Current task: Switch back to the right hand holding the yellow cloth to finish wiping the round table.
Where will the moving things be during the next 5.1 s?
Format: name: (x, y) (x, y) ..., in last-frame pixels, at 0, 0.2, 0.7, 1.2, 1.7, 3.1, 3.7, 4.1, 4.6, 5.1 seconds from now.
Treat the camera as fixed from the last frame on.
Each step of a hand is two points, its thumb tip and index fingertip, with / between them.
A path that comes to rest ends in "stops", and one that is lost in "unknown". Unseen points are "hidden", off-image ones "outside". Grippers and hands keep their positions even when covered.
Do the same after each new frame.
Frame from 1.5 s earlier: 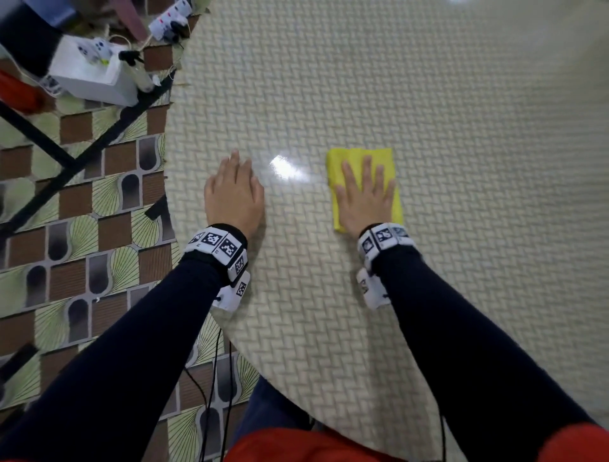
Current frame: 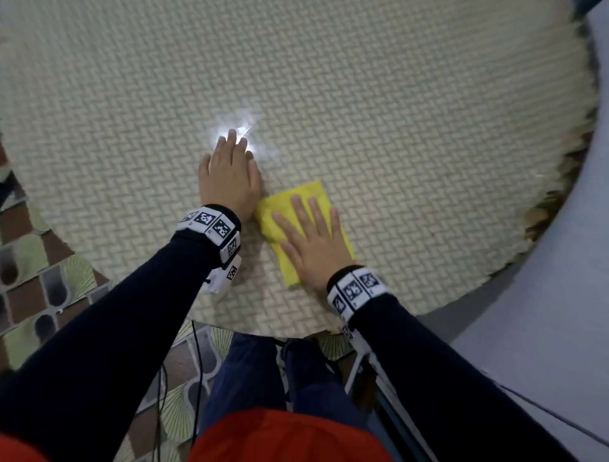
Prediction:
yellow cloth: (304, 232) (344, 260) (298, 259) (319, 242) (300, 282) (175, 197) (92, 122) (196, 77) (80, 77) (146, 24)
left hand: (248, 159)/(241, 141) (268, 157)/(260, 138) (246, 171)/(240, 151) (162, 208)/(154, 184) (146, 209)/(142, 187) (44, 101)/(54, 84) (45, 24)/(53, 13) outside outside outside
right hand: (288, 236)/(281, 209) (336, 272)/(327, 244) (280, 262)/(280, 232) (301, 240)/(319, 216) (284, 285)/(294, 256) (157, 194)/(180, 175) (74, 122)/(89, 102) (180, 69)/(210, 63) (65, 70)/(99, 63) (133, 12)/(160, 5)

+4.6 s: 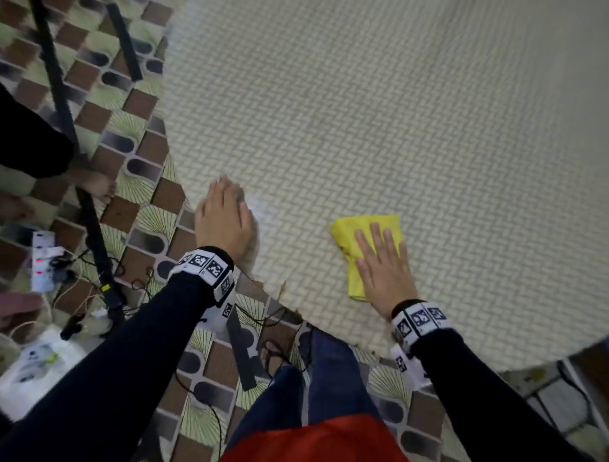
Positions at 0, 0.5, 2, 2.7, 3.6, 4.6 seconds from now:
yellow cloth: (369, 255) (356, 175) (382, 141) (287, 156) (388, 68) (310, 141)
left hand: (242, 203)/(235, 185) (236, 153)/(229, 139) (232, 69)/(231, 57) (253, 51)/(261, 42) outside (277, 21)/(294, 19)
right hand: (358, 260)/(359, 234) (339, 175)/(347, 153) (368, 132)/(387, 122) (275, 154)/(292, 143) (379, 51)/(401, 52) (304, 127)/(328, 126)

